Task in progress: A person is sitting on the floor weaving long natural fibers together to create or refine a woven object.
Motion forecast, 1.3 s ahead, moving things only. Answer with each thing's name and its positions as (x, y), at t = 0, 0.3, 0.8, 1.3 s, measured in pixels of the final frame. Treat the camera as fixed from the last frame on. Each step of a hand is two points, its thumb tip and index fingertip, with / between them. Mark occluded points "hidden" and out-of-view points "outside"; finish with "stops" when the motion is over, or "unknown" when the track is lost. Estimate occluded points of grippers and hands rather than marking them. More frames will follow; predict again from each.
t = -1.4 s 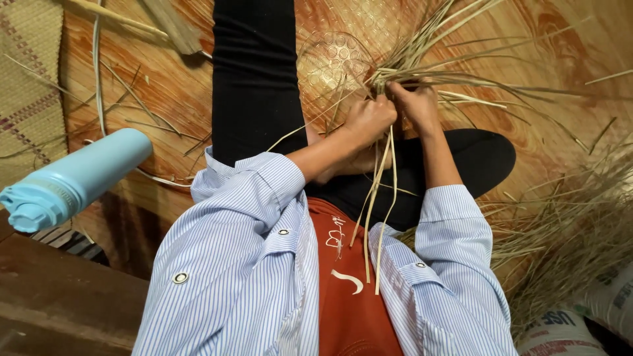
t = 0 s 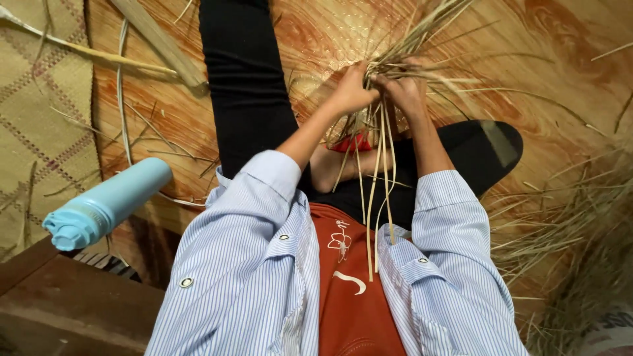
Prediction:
partly woven bundle of straw fibers: (380, 72) (378, 68) (394, 45) outside
left hand: (373, 95)/(367, 57) (376, 103)/(361, 51) (390, 69)/(392, 22) outside
right hand: (376, 76)/(387, 67) (372, 76)/(381, 67) (488, 49)/(504, 32) (494, 77)/(498, 66)

